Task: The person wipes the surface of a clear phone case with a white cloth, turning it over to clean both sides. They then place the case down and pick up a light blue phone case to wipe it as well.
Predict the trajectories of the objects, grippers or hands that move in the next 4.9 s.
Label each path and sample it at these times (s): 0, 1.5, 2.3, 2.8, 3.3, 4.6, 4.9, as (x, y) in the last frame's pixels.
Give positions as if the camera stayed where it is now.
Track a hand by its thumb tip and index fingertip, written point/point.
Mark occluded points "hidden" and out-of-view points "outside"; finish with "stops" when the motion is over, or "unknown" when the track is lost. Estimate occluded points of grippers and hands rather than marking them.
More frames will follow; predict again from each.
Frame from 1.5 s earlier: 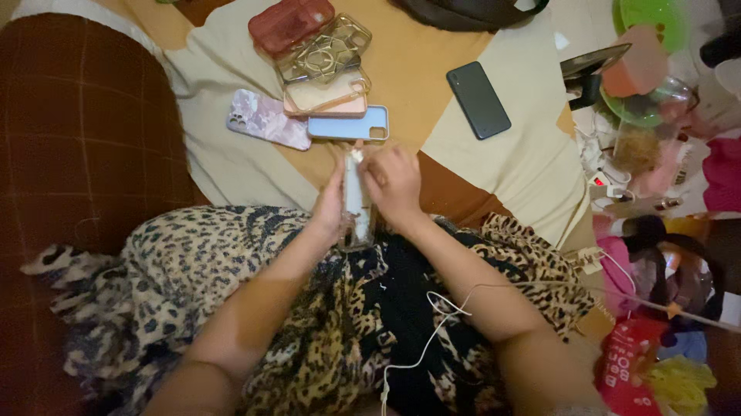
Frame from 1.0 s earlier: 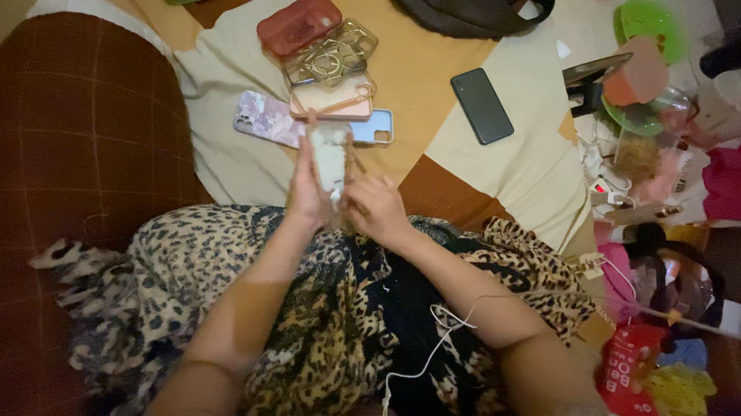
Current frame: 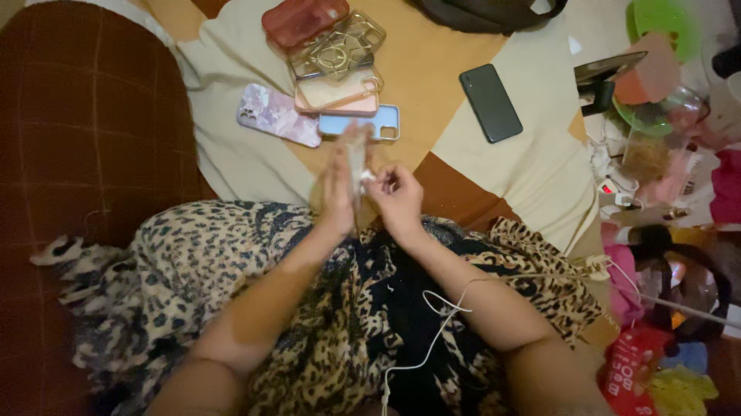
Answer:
clear phone case with picture insert: (354, 169) (355, 185) (350, 177) (343, 170) (338, 168) (319, 163) (315, 161)
small white cloth: (367, 177) (351, 165) (351, 186) (346, 188) stops
left hand: (337, 157)/(351, 122) (334, 164)/(352, 138) (322, 161)/(340, 128) (316, 158)/(333, 127) (308, 157)/(324, 123) (277, 152)/(297, 120) (263, 146)/(286, 107)
right hand: (365, 181)/(378, 180) (361, 180)/(368, 177) (355, 190)/(361, 188) (347, 196)/(359, 194) (348, 185)/(359, 185) (349, 190)/(361, 190) (348, 195)/(360, 195)

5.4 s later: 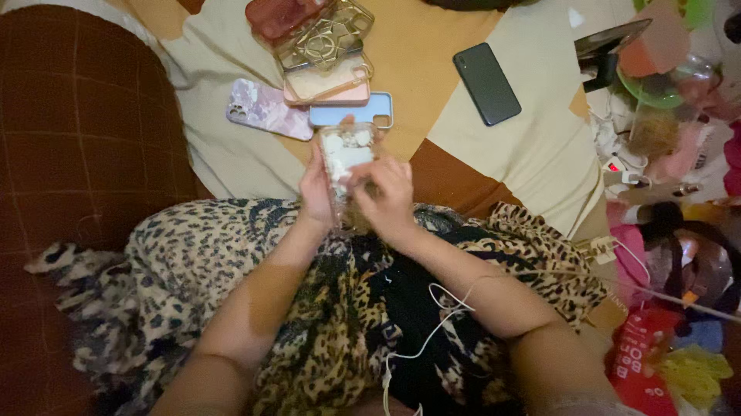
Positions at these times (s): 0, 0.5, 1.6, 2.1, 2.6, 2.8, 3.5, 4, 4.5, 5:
clear phone case with picture insert: (348, 173) (340, 168) (351, 181) (362, 189) (352, 180) (355, 182) (293, 160) (357, 167) (350, 158) (348, 149)
small white cloth: (340, 174) (321, 203) (358, 146) (363, 145) (342, 161) (346, 157) (320, 198) (346, 170) (356, 120) (359, 112)
left hand: (312, 140)/(350, 115) (303, 135)/(339, 115) (328, 150)/(353, 130) (338, 151)/(367, 146) (326, 137)/(352, 117) (335, 140)/(359, 121) (247, 137)/(262, 96) (321, 135)/(366, 126) (319, 130)/(339, 111) (315, 118)/(336, 100)
right hand: (348, 182)/(353, 184) (337, 212)/(338, 207) (357, 164)/(362, 161) (369, 159)/(371, 157) (347, 176)/(348, 158) (347, 163)/(350, 148) (327, 200)/(329, 187) (350, 176)/(353, 165) (356, 130)/(367, 127) (357, 118)/(363, 105)

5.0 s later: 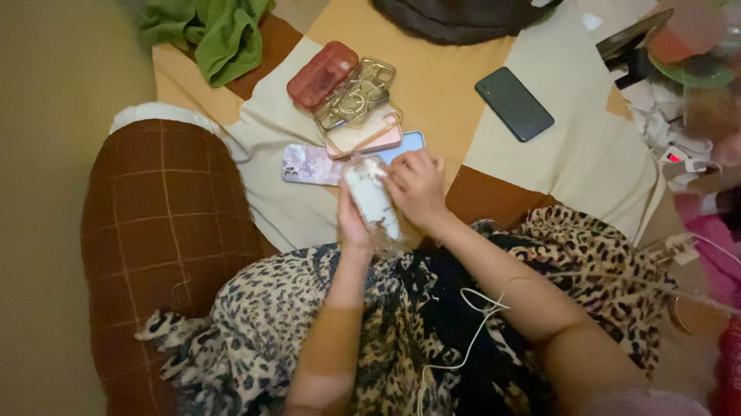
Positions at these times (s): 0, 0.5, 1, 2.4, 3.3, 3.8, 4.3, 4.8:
clear phone case with picture insert: (374, 203) (363, 198) (362, 203) (374, 216) (382, 216) (372, 179) (381, 148) (378, 191)
small white cloth: (377, 171) (356, 205) (361, 230) (361, 238) (375, 194) (365, 156) (371, 119) (372, 153)
left hand: (340, 181)/(357, 160) (332, 177)/(357, 157) (331, 176)/(352, 151) (348, 179)/(373, 162) (368, 191)/(374, 184) (357, 159)/(357, 147) (362, 117)/(365, 112) (362, 157)/(377, 146)
right hand: (376, 176)/(380, 164) (363, 212)/(358, 199) (370, 236)/(363, 224) (370, 241)/(365, 232) (331, 337)/(318, 319) (335, 339)/(346, 313) (356, 342)/(359, 340) (399, 206)/(402, 199)

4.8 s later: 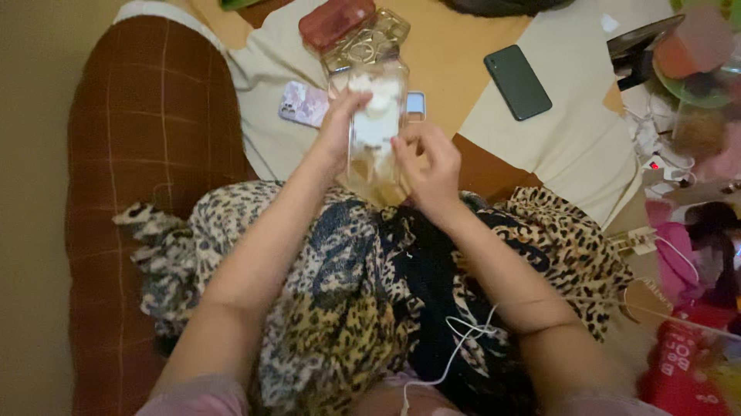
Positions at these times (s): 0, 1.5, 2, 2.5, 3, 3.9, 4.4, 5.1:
clear phone case with picture insert: (376, 133) (365, 134) (367, 143) (336, 117) (357, 128) (340, 121) (357, 115) (382, 108)
small white cloth: (376, 97) (368, 113) (351, 135) (356, 145) (349, 138) (351, 151) (393, 106) (371, 109)
left hand: (366, 98)/(383, 91) (338, 90)/(369, 80) (338, 99)/(372, 92) (297, 94)/(318, 68) (327, 92)/(359, 75) (305, 80)/(334, 61) (329, 86)/(327, 80) (364, 137)/(360, 93)
right hand: (394, 146)/(398, 140) (370, 126)/(366, 110) (356, 141)/(355, 130) (366, 148)/(365, 131) (356, 147)/(355, 138) (362, 165)/(357, 158) (395, 110)/(395, 104) (375, 133)/(370, 114)

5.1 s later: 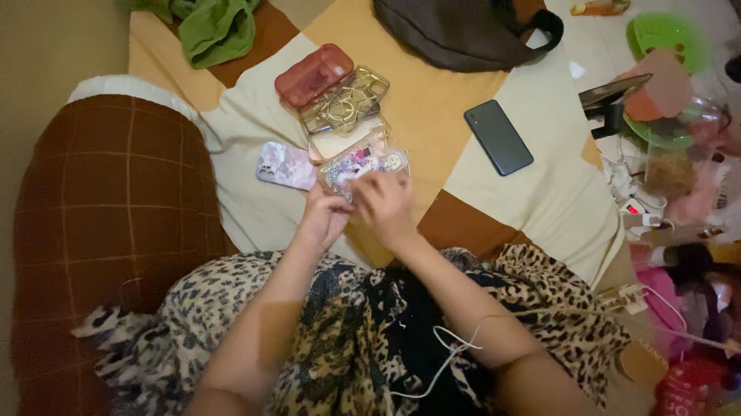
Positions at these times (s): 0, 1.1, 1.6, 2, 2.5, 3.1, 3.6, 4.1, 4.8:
clear phone case with picture insert: (364, 173) (374, 167) (379, 172) (378, 185) (395, 191) (388, 179) (392, 189) (385, 180) (380, 178)
small white cloth: (353, 179) (371, 166) (348, 197) (385, 188) (438, 151) (414, 141) hidden hidden (404, 141)
left hand: (348, 203)/(341, 159) (370, 200)/(370, 189) (363, 202)/(363, 200) (366, 202)/(370, 190) (378, 213)/(391, 192) (388, 204)/(388, 189) (382, 214)/(385, 195) (377, 195)/(381, 192) (378, 200)/(379, 190)
right hand: (359, 201)/(353, 185) (378, 175)/(378, 159) (359, 203)/(357, 193) (373, 178)/(377, 172) (427, 137)/(430, 138) (428, 135)/(407, 141) (385, 181)/(375, 172) (413, 140)/(408, 127) (413, 139)/(409, 125)

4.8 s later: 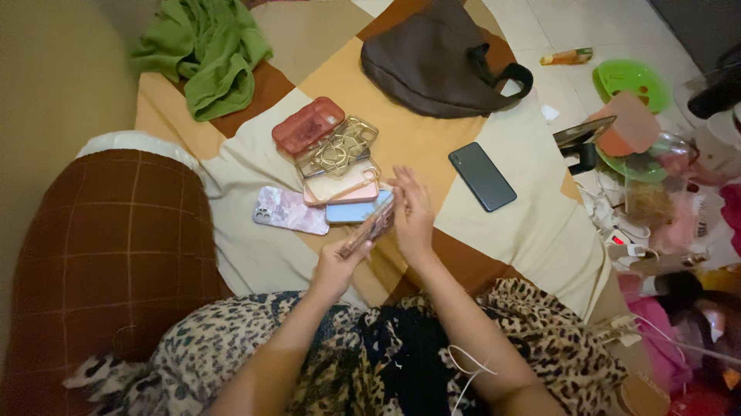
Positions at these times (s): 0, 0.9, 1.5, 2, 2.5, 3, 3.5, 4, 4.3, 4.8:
clear phone case with picture insert: (370, 225) (358, 216) (359, 214) (362, 211) (362, 214) (368, 232) (365, 233) (355, 230) (372, 225) (367, 239)
small white cloth: (390, 192) (335, 223) (338, 224) (332, 227) (354, 218) (375, 209) (384, 199) (359, 210) (364, 217) (371, 228)
left hand: (368, 246)/(370, 237) (353, 241)/(355, 230) (347, 253)/(346, 212) (349, 252)/(349, 232) (355, 255)/(352, 222) (371, 262)/(373, 244) (366, 246)/(365, 230) (356, 242)/(356, 224) (364, 246)/(363, 231) (349, 241)/(350, 232)
right hand: (398, 190)/(394, 178) (350, 237)/(343, 210) (354, 231)/(345, 206) (348, 233)/(334, 209) (356, 228)/(345, 202) (382, 203)/(372, 188) (393, 192)/(382, 181) (370, 204)/(358, 189) (405, 185)/(390, 187) (408, 198)/(393, 201)

